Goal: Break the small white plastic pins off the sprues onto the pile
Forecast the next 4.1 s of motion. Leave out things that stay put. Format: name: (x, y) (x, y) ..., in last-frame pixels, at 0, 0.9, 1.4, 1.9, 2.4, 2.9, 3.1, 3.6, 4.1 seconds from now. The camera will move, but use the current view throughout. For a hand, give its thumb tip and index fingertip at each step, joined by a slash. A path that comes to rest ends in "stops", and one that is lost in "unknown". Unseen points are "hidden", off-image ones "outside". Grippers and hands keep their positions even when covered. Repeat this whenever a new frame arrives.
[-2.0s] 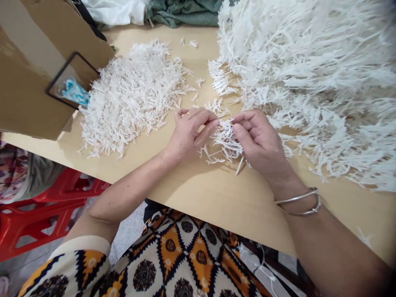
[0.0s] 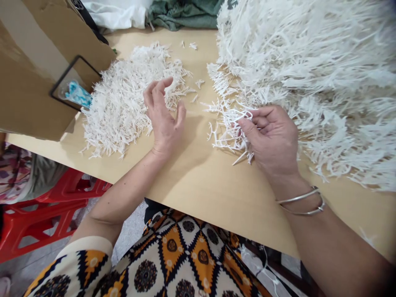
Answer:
left hand: (190, 100)/(175, 84) (227, 130)/(219, 132) (188, 101)/(181, 93) (229, 132)/(219, 119) (220, 121)/(213, 128) (188, 98)/(176, 93) (228, 127)/(217, 120) (231, 131)/(217, 132) (189, 97)/(181, 90)
right hand: (235, 120)/(248, 118) (230, 126)/(241, 123) (244, 118)/(255, 114) (230, 127)/(243, 118) (233, 127)/(243, 118) (230, 127)/(244, 118) (225, 130)/(238, 121) (230, 129)/(240, 118) (237, 123)/(250, 112)

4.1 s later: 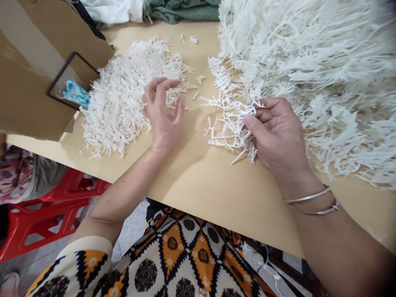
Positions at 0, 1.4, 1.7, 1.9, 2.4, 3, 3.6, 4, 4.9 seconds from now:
white plastic sprue with pins: (233, 124) (232, 129) (230, 129) (229, 128) (228, 137) (233, 134) (237, 133) (250, 130) (236, 135)
left hand: (190, 94)/(181, 86) (238, 132)/(225, 126) (233, 128)/(225, 128) (229, 121)/(222, 125) (214, 118)/(212, 124) (230, 123)/(220, 126) (236, 133)/(220, 141) (244, 154)/(228, 161) (234, 127)/(223, 127)
right hand: (241, 120)/(254, 108) (223, 134)/(239, 118) (222, 135)/(238, 120) (225, 134)/(238, 122) (228, 137)/(229, 125) (230, 123)/(236, 127) (234, 123)/(238, 124) (245, 114)/(252, 118) (230, 126)/(235, 126)

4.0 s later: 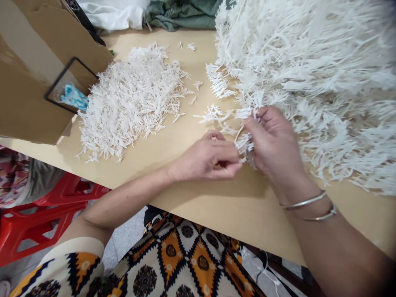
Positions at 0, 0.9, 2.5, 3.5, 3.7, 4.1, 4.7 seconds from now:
white plastic sprue with pins: (245, 136) (232, 140) (231, 135) (225, 137) (224, 136) (223, 139) (225, 142)
left hand: (240, 159)/(224, 166) (229, 133)/(220, 133) (228, 136)/(222, 127) (227, 134)/(222, 134) (220, 129)/(213, 132) (210, 131)/(204, 132) (223, 132)/(219, 129)
right hand: (241, 120)/(247, 124) (226, 132)/(231, 132) (235, 127)/(236, 111) (227, 133)/(237, 122) (231, 132)/(235, 121) (223, 138)/(220, 125) (231, 131)/(235, 129)

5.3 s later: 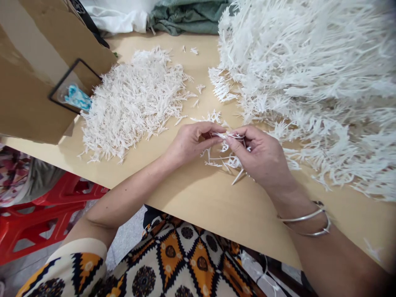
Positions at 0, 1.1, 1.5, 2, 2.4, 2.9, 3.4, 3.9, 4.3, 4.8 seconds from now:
white plastic sprue with pins: (229, 150) (240, 144) (237, 148) (236, 148) (234, 148) (234, 147) (238, 146) (236, 146) (244, 143) (245, 141)
left hand: (228, 139)/(224, 138) (233, 135)/(228, 120) (236, 141)/(231, 131) (238, 143)/(229, 138) (236, 139)/(230, 143) (231, 133)/(221, 140) (222, 137)/(228, 120) (235, 140)/(228, 143) (241, 155)/(227, 159) (198, 109)/(195, 131)
right hand: (227, 140)/(228, 140) (236, 131)/(241, 127) (232, 134)/(235, 131) (231, 135)/(237, 131) (233, 133)/(236, 133) (237, 124)/(242, 127) (237, 127)/(244, 127) (236, 128)/(244, 127) (242, 124)/(249, 124) (254, 120)/(259, 115)

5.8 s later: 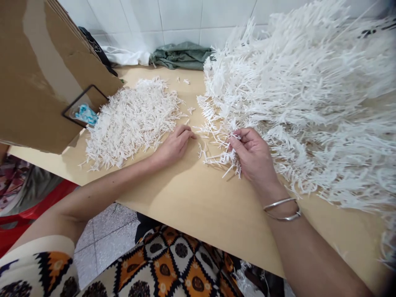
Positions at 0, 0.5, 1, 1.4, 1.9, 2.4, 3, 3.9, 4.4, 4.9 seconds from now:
white plastic sprue with pins: (224, 154) (222, 154) (231, 151) (228, 140) (213, 130) (210, 130) (215, 142) (217, 154) (219, 140) (215, 137)
left hand: (190, 141)/(196, 139) (183, 125)/(184, 126) (220, 161)/(217, 145) (211, 138)/(210, 140) (185, 113)/(192, 117) (186, 112)/(192, 119) (211, 140)/(211, 135) (214, 145)/(208, 141) (206, 134)/(206, 135) (198, 123)/(198, 129)
right hand: (228, 139)/(232, 136) (228, 140)/(232, 136) (237, 134)/(237, 134) (261, 129)/(253, 124) (213, 155)/(229, 129) (220, 148)/(224, 138) (219, 149)/(221, 144) (216, 148)/(214, 147) (235, 137)/(232, 137) (279, 131)/(273, 122)

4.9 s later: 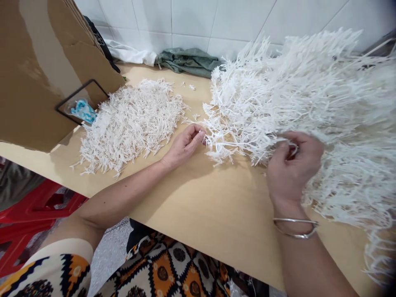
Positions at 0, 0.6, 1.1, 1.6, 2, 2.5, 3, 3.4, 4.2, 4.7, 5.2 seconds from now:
white plastic sprue with pins: (222, 147) (217, 156) (215, 155) (212, 150) (223, 156) (220, 160) (216, 159) (204, 165) (208, 162) (201, 167) (207, 164)
left hand: (206, 132)/(204, 137) (217, 149)/(221, 148) (209, 143)/(214, 140) (172, 113)/(174, 104) (220, 155)/(218, 146) (219, 156)/(214, 154) (215, 134)/(205, 138) (186, 115)/(183, 113) (215, 135)/(205, 141) (177, 109)/(164, 98) (219, 147)/(211, 152)
right hand: (282, 146)/(277, 137) (214, 161)/(222, 147) (220, 159)/(218, 159) (220, 157)/(224, 154) (226, 154)/(223, 155) (218, 158)/(217, 162) stops

